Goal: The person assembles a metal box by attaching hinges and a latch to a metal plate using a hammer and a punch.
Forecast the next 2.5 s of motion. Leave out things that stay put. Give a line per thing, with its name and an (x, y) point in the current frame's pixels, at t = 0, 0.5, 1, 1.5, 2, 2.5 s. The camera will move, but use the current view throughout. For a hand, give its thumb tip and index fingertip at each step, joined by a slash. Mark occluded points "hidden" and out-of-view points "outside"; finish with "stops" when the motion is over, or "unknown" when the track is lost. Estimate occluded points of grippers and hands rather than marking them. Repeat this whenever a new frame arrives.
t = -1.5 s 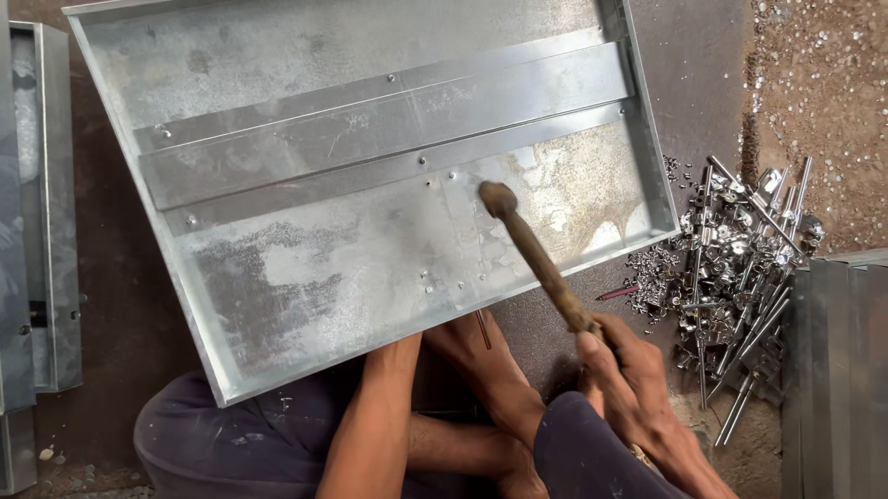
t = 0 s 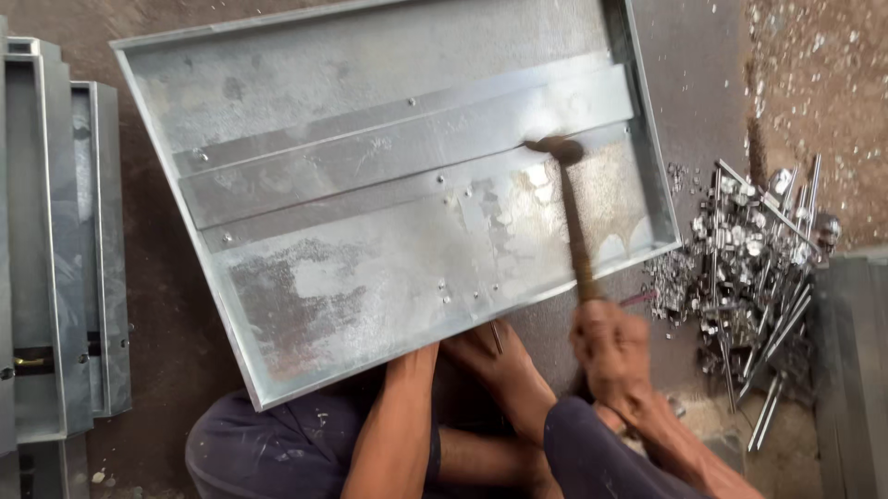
galvanized metal box lid: (402, 180) (412, 199) (438, 177) (463, 164) (440, 168) (466, 155)
rusty hammer with wooden handle: (577, 243) (596, 209) (590, 206) (599, 188) (568, 208) (525, 225)
left hand: (393, 250)/(424, 231) (409, 261)/(440, 242) (425, 232)/(457, 212) (435, 254)/(464, 234) (484, 325)/(508, 235) (463, 323)/(499, 230)
right hand: (590, 311)/(584, 340) (582, 313)/(605, 302) (575, 302)/(600, 282) (591, 278)/(611, 259) (579, 295)/(591, 299) (567, 288)/(572, 318)

